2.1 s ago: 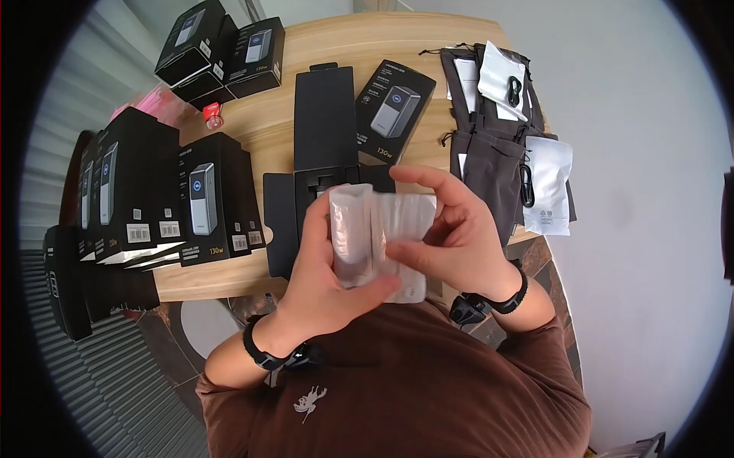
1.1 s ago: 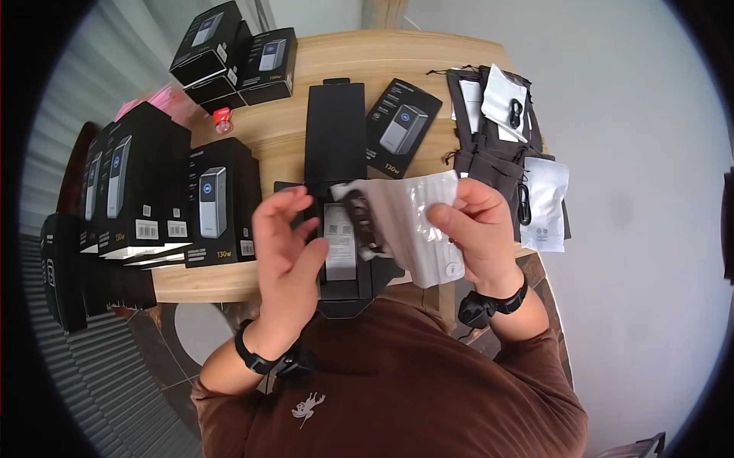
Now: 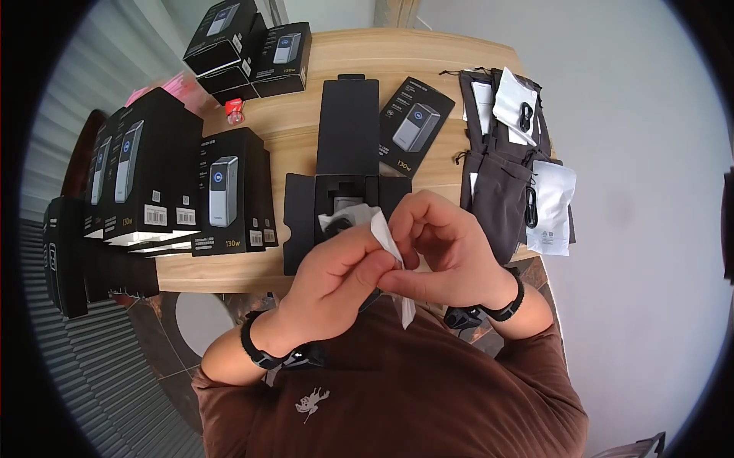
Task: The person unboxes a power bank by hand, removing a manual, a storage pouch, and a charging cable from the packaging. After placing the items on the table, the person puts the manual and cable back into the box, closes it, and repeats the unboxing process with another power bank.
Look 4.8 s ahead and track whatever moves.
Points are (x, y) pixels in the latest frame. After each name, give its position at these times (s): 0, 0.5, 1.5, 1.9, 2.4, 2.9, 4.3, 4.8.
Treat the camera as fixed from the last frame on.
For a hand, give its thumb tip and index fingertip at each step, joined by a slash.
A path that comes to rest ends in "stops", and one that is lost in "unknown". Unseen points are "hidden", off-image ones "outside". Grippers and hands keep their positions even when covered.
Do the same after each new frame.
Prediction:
translucent plastic cable bag: (378, 235) (380, 251) (401, 249) (431, 260) (412, 234) (405, 231) (395, 224) (400, 239)
coiled black charging cable: (338, 227) (353, 232) (375, 235) (379, 268) (355, 239) (359, 243) (352, 223) (373, 233)
left hand: (382, 255)/(398, 257) (386, 279)/(393, 283) (412, 315)/(405, 321) (378, 254)/(377, 220) (363, 236)/(350, 221) (362, 251)/(348, 231) (345, 197)/(346, 200) (367, 217)/(363, 214)
right hand: (391, 281)/(391, 242) (396, 283)/(386, 251) (443, 263)/(413, 226) (459, 249)/(454, 213) (449, 231)/(487, 244) (446, 258)/(435, 246) (453, 277)/(421, 231) (452, 304)/(401, 235)

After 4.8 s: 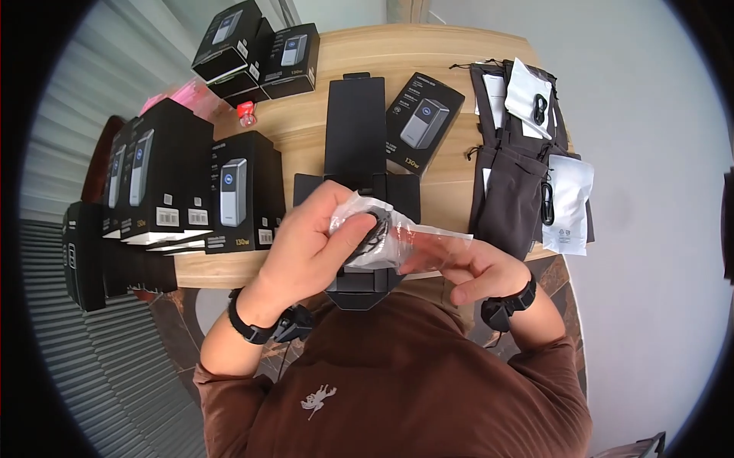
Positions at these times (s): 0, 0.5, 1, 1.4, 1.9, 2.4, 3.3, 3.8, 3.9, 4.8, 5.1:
translucent plastic cable bag: (399, 238) (402, 235) (403, 249) (398, 239) (396, 233) (397, 238) (354, 189) (437, 190) (468, 186) (511, 219) (503, 209)
coiled black charging cable: (372, 232) (370, 240) (378, 255) (390, 252) (394, 240) (402, 244) (520, 197) (547, 233) (543, 240) (532, 221) (503, 217)
left hand: (364, 216)/(361, 213) (367, 221)/(364, 219) (376, 226)/(365, 227) (363, 211)/(354, 223) (352, 206)/(359, 209) (351, 217)/(359, 219) (286, 173)/(299, 169) (378, 175)/(404, 166) (407, 172)/(427, 162) (390, 306)/(402, 291) (331, 247)/(337, 240)
right hand: (453, 306)/(403, 234) (471, 301)/(410, 228) (466, 310)/(413, 258) (482, 294)/(425, 253) (492, 270)/(422, 219) (468, 260)/(435, 227) (558, 185)/(555, 172) (552, 186)/(543, 201) (538, 192)/(533, 202) (515, 178)/(523, 199) (497, 178)/(507, 185)

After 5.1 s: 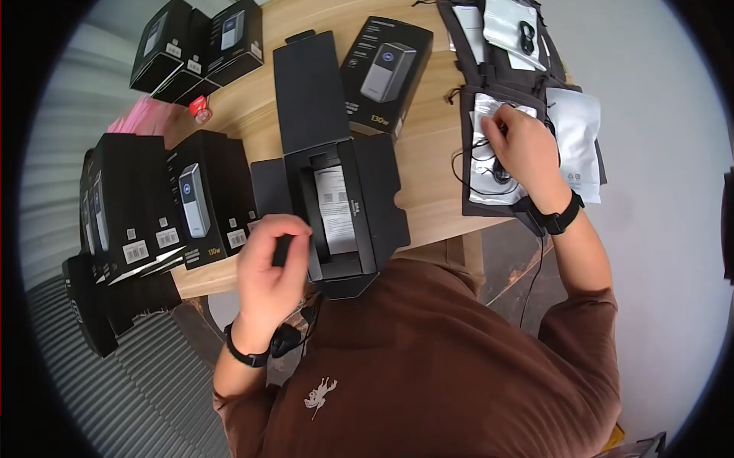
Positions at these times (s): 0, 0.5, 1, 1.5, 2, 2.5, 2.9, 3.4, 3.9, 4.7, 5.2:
coiled black charging cable: (500, 166) (505, 154) (505, 154) (505, 154) (505, 154) (505, 154) (505, 154) (505, 154) (505, 154) (505, 154) (513, 147)
folded white paper manual: (335, 210) (346, 228) (344, 229) (342, 231) (340, 232) (336, 241) (330, 253) (366, 298) (408, 278) (426, 275) (433, 234)
left hand: (300, 240)/(302, 232) (334, 251)/(335, 199) (335, 242)/(336, 199) (335, 250)/(336, 180) (330, 244)/(334, 213) (338, 251)/(339, 197) (328, 260)/(326, 245) (365, 312)/(363, 259) (371, 275)/(384, 244) (403, 263)/(401, 251) (425, 215)/(425, 195)
right hand: (487, 122)/(500, 128) (535, 116)/(546, 118) (559, 134)/(565, 139) (567, 131)/(571, 137) (573, 134)/(578, 140) (563, 140)/(569, 146) (523, 197)/(533, 194) (404, 307)/(414, 290) (421, 303)/(406, 255) (467, 256)/(467, 244) (512, 164)/(520, 144)

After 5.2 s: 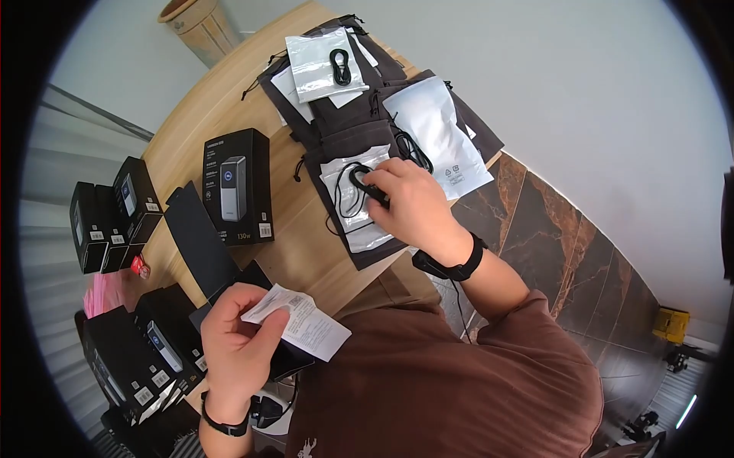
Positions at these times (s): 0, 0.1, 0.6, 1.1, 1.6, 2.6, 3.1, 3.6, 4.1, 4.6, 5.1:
coiled black charging cable: (369, 185) (373, 181) (423, 166) (464, 203) (381, 167) (370, 186) stops
folded white paper manual: (298, 322) (297, 314) (343, 227) (367, 236) (367, 191) (362, 195) stops
black inner box with robot face: (229, 281) (229, 281) (229, 281) (229, 281) (229, 281) (229, 281) (272, 304) (263, 292) (261, 288) (252, 300) (248, 295)
black 130W power bank box sleeve: (236, 187) (236, 187) (236, 187) (236, 187) (236, 187) (236, 187) (236, 187) (236, 187) (202, 211) (115, 325) (115, 325)
left hand: (281, 313)/(270, 300) (282, 304)/(272, 291) (329, 203)/(321, 181) (361, 220)/(360, 203) (346, 169)/(338, 157) (287, 382)/(270, 363) (264, 384)/(260, 394) (251, 358)/(222, 342) (257, 359)/(224, 340) (262, 359)/(212, 339) (267, 368)/(257, 349)
right hand: (373, 204)/(370, 181) (378, 195)/(377, 175) (431, 204)/(428, 168) (471, 225)/(445, 182) (383, 184)/(381, 170) (371, 217)/(367, 191) (302, 340)/(311, 327) (251, 287)/(251, 274) (251, 244)/(231, 219) (256, 339)/(232, 325) (200, 295)/(184, 285)

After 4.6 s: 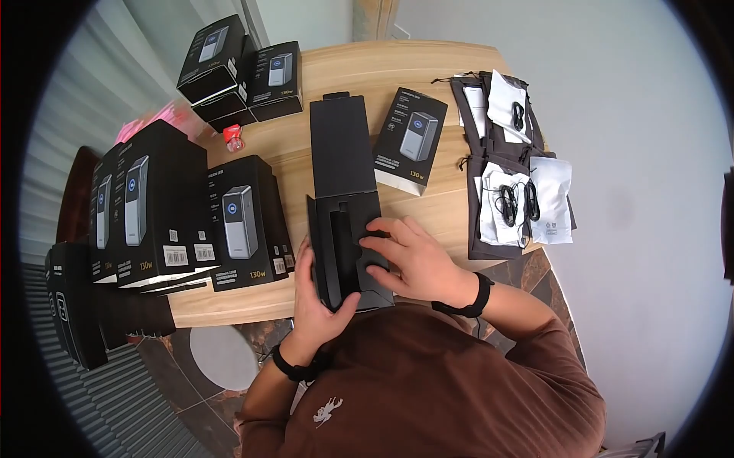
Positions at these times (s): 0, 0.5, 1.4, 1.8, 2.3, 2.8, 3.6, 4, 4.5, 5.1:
black inner box with robot face: (347, 238) (341, 234) (340, 249) (339, 246) (333, 239) (342, 241) (345, 234) (349, 236) (255, 361) (43, 304)
left hand: (352, 294)/(313, 247) (352, 305)/(359, 281) (347, 329)/(346, 308) (346, 328)/(347, 307) (352, 314)/(346, 292) (358, 311)/(322, 273) (353, 302)/(341, 287) (373, 298)/(336, 273) (289, 445)/(236, 443) unknown
right hand: (376, 268)/(367, 242) (371, 194)/(365, 174) (330, 138)/(339, 105) (332, 133)/(342, 107) (318, 139)/(322, 126) (371, 301)/(358, 287) (379, 299)/(370, 290) (413, 285)/(412, 286) (457, 233)/(461, 239) (410, 235)/(410, 238)

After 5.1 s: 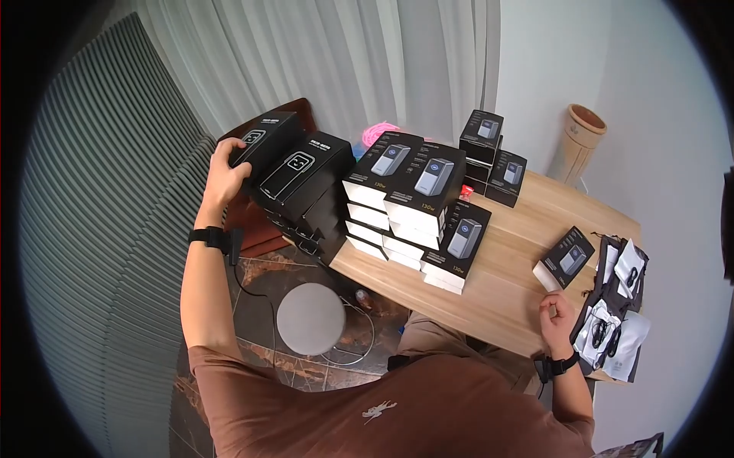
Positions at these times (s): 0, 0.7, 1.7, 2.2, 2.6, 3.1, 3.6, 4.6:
black 130W power bank box sleeve: (565, 258) (568, 255) (471, 230) stops
black 130W power bank box sleeve: (507, 176) (507, 176) (507, 176) (507, 177) (514, 189) (536, 231) (529, 300) (529, 301)
left hand: (244, 167)/(241, 147) (421, 340)/(422, 344) (452, 313)/(450, 303) (450, 316)/(450, 301) (449, 315)/(454, 299) (451, 318)/(443, 311) (497, 333)/(489, 281) (503, 326)/(498, 275)
right hand: (544, 307)/(545, 306) (557, 285)/(564, 269) (502, 250)/(512, 230) (512, 162)/(523, 152) (512, 163)/(518, 156) (537, 208)/(544, 202) (557, 289)/(563, 290) (564, 296)/(561, 293)

